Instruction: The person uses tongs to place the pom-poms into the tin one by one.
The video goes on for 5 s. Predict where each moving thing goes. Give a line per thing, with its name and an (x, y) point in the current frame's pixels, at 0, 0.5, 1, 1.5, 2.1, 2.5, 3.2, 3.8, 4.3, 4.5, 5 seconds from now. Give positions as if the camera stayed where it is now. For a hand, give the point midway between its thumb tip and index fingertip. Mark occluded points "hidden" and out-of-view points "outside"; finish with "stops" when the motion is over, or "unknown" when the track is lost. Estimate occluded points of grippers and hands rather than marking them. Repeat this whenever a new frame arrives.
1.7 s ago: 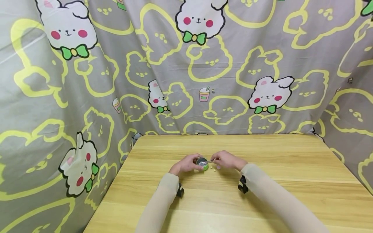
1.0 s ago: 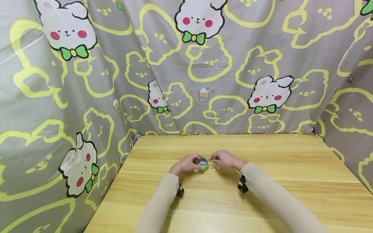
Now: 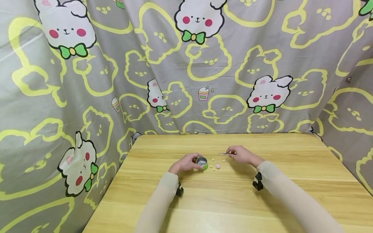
metal tongs: (227, 153) (232, 157) (231, 159) (231, 159) (232, 160) (231, 159) (230, 158) (227, 156) (221, 154) (219, 154) (214, 156)
small yellow pom-pom: (224, 161) (224, 161) (224, 161) (224, 161) (224, 161) (223, 160) (222, 159) (218, 156) (213, 155) (211, 155) (206, 156)
right hand: (228, 156) (233, 159) (233, 161) (233, 162) (234, 162) (233, 162) (233, 160) (228, 158) (223, 156) (221, 156) (216, 157)

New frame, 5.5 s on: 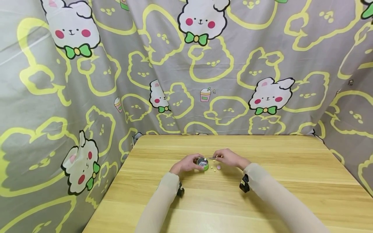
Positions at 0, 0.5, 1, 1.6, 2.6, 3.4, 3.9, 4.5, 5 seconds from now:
metal tongs: (213, 158) (212, 158) (212, 159) (219, 157) (226, 163) stops
right hand: (215, 160) (214, 160) (214, 160) (219, 159) (228, 166) stops

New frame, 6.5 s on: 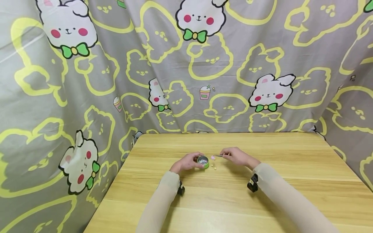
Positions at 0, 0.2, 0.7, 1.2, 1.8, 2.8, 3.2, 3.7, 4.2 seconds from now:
metal tongs: (220, 155) (219, 154) (215, 155) (213, 156) (212, 157) (212, 157) (214, 158) (223, 162) (222, 165)
pink pom-pom: (213, 158) (212, 157) (207, 157) (205, 159) (205, 160) stops
right hand: (222, 157) (220, 156) (217, 156) (214, 157) (214, 159) (214, 159) (215, 160) (223, 165) (224, 167)

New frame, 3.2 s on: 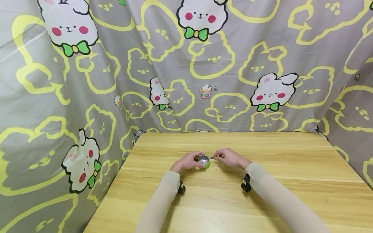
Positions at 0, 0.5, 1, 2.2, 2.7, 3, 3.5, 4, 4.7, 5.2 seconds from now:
metal tongs: (214, 157) (224, 162) (223, 164) (225, 163) (226, 160) (226, 158) (224, 155) (221, 153) (215, 155) (211, 157)
small light green pom-pom: (216, 168) (216, 168) (216, 168) (218, 165) (219, 162) (219, 160) (216, 156) (213, 155) (208, 157) (204, 159)
right hand: (216, 159) (223, 164) (224, 167) (226, 165) (228, 162) (228, 159) (226, 156) (222, 154) (216, 157) (212, 158)

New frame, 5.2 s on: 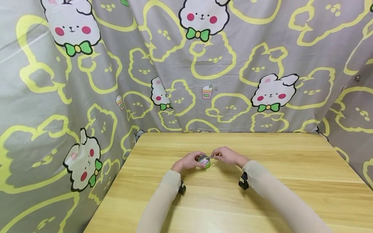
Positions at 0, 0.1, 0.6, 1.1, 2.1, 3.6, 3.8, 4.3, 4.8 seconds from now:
metal tongs: (212, 157) (212, 156) (212, 157) (212, 157) (223, 157) (219, 162) (220, 162) (222, 161) (226, 159)
right hand: (213, 158) (213, 158) (214, 159) (213, 159) (225, 159) (221, 164) (221, 164) (224, 163) (227, 160)

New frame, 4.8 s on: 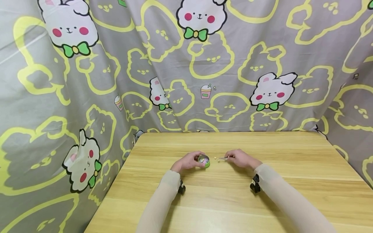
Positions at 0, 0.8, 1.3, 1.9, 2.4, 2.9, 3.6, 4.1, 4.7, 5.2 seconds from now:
metal tongs: (225, 158) (224, 154) (221, 153) (214, 154) (212, 155) (212, 155) (219, 153) (222, 154) stops
small yellow pom-pom: (218, 160) (216, 155) (214, 154) (207, 156) (205, 158) hidden hidden hidden hidden hidden
right hand: (227, 160) (226, 156) (222, 154) (215, 156) (213, 157) (213, 157) (220, 155) (225, 157) stops

